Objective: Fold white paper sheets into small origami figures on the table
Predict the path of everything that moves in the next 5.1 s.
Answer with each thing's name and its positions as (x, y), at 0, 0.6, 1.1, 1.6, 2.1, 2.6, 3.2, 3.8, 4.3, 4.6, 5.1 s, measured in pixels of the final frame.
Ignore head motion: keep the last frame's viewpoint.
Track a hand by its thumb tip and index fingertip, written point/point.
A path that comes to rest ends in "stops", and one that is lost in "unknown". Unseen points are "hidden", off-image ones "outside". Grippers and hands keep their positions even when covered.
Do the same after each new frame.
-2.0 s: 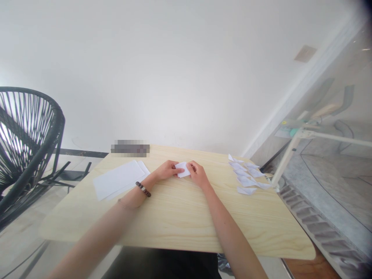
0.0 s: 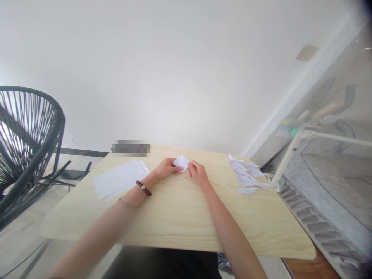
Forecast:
left hand: (183, 169)/(182, 169) (181, 161)/(184, 166) (180, 166)/(184, 161) (180, 165)/(183, 162) (179, 165)/(183, 162) (179, 165)/(183, 162) (179, 166)/(183, 162) (180, 167)/(184, 162) stops
right hand: (190, 164)/(190, 171) (190, 163)/(190, 171) (191, 164)/(190, 170) (191, 165)/(188, 162) (190, 167)/(187, 162) (189, 166)/(187, 162) (189, 167)/(188, 163) (191, 167)/(189, 163) (192, 165)/(189, 163) (192, 165)/(189, 162) (187, 167)/(187, 165)

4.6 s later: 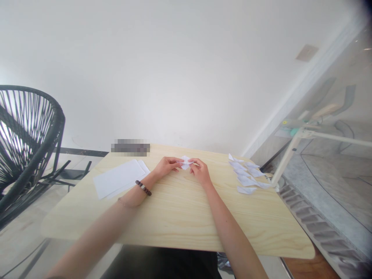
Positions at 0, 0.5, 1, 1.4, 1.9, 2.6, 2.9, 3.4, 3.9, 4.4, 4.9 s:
right hand: (192, 164)/(189, 162) (187, 167)/(187, 165) (190, 164)/(189, 163) (191, 163)/(190, 166) (189, 165)/(188, 166) (188, 166)/(189, 169) stops

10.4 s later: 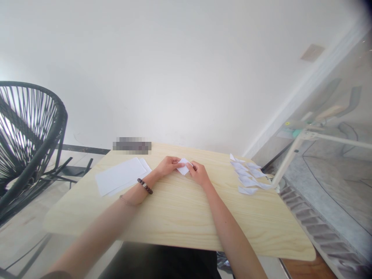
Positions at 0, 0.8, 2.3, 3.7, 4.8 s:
left hand: (184, 165)/(186, 165) (184, 165)/(186, 166) (183, 163)/(178, 171) (184, 166)/(185, 165) (183, 165)/(187, 163)

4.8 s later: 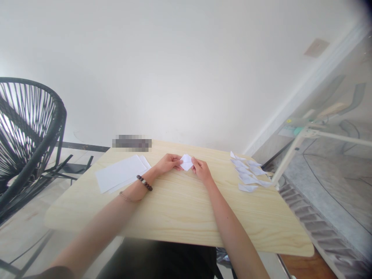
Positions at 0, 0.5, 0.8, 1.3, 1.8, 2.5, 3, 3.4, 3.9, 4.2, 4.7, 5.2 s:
small folded white paper: (186, 162) (181, 169) (181, 169) (184, 166) (181, 163) stops
right hand: (194, 159)/(194, 170) (187, 164)/(189, 174) stops

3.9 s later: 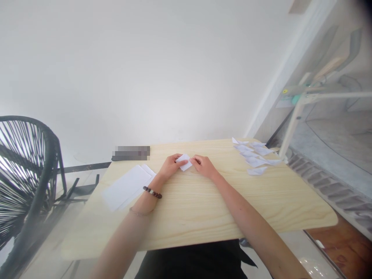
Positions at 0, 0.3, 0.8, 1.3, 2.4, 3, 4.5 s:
left hand: (187, 162)/(187, 158) (186, 162)/(187, 159) (186, 161)/(187, 160) (186, 161)/(187, 162) (180, 152)/(185, 158) (185, 158)/(185, 153) (186, 157)/(187, 155)

